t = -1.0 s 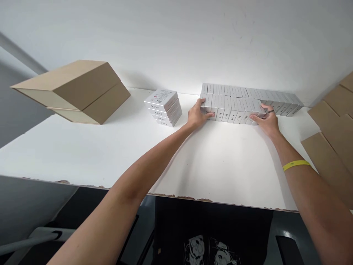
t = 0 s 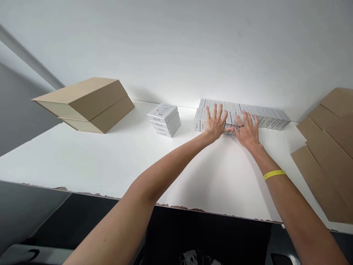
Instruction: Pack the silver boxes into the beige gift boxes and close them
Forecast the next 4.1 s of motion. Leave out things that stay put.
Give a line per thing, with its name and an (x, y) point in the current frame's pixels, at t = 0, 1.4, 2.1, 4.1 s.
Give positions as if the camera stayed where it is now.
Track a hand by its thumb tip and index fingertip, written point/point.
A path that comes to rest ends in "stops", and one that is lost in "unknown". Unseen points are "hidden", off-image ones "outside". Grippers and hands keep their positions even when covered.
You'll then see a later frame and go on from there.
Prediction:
left hand: (232, 127)/(227, 111) (199, 122)/(195, 118) (173, 132)/(150, 111) (197, 212)/(191, 195)
right hand: (233, 126)/(236, 116) (248, 125)/(253, 122) (267, 187)/(262, 185) (279, 230)/(318, 212)

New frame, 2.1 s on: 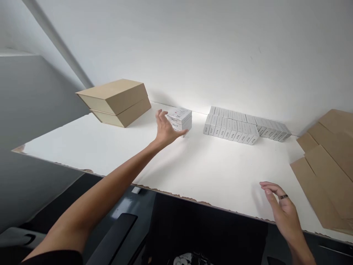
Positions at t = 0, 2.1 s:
left hand: (185, 133)/(169, 113) (207, 199)/(203, 185)
right hand: (266, 188)/(262, 188) (275, 224)/(309, 211)

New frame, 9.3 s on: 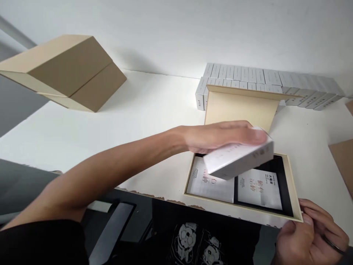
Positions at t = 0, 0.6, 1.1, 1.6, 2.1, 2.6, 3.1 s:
beige gift box: (243, 173) (234, 159) (233, 155) (237, 156) stops
small silver box: (240, 156) (262, 187) (272, 192) (266, 190) (256, 196) (254, 196) (256, 194)
small silver box: (212, 183) (212, 183) (212, 183) (218, 186) (225, 190) (224, 187) (220, 188)
left hand: (273, 153)/(258, 155) (276, 184)/(258, 172) (246, 209)/(264, 175) (232, 209)/(261, 170) (209, 203)/(230, 173) (205, 207)/(232, 169) (209, 210)/(235, 174)
right hand: (296, 210)/(303, 217) (301, 211)/(305, 212) (303, 212)/(303, 210) (292, 227)/(294, 199) (258, 206)/(238, 180) (254, 206)/(238, 184) (255, 204)/(240, 185)

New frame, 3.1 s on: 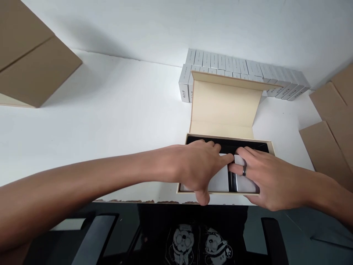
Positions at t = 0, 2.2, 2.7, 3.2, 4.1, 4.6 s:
beige gift box: (227, 147) hidden outside outside stops
bunch of four silver boxes: hidden (199, 88) (199, 88) (199, 88) (190, 81) (186, 105)

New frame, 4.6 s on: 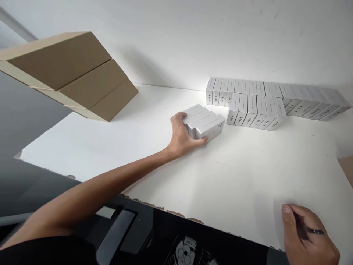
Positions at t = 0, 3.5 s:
bunch of four silver boxes: (203, 123) (205, 172)
left hand: (203, 139)/(185, 115) (194, 207)/(190, 138)
right hand: (285, 209)/(285, 209) (200, 201)/(204, 150)

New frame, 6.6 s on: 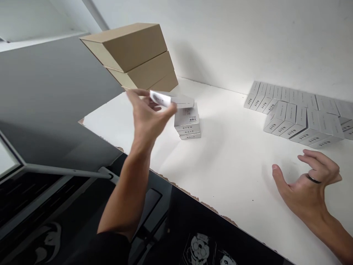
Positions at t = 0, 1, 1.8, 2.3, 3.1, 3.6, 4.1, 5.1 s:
bunch of four silver boxes: hidden (190, 114) (183, 121) (203, 149) (245, 149) (225, 134) (185, 118) (186, 99)
right hand: (271, 167)/(298, 160) (270, 177)/(284, 169) (257, 177)/(271, 170) (198, 165)/(211, 121) (232, 162)/(238, 141) (220, 149)/(216, 124) (182, 130)/(171, 99) (192, 124)/(200, 79)

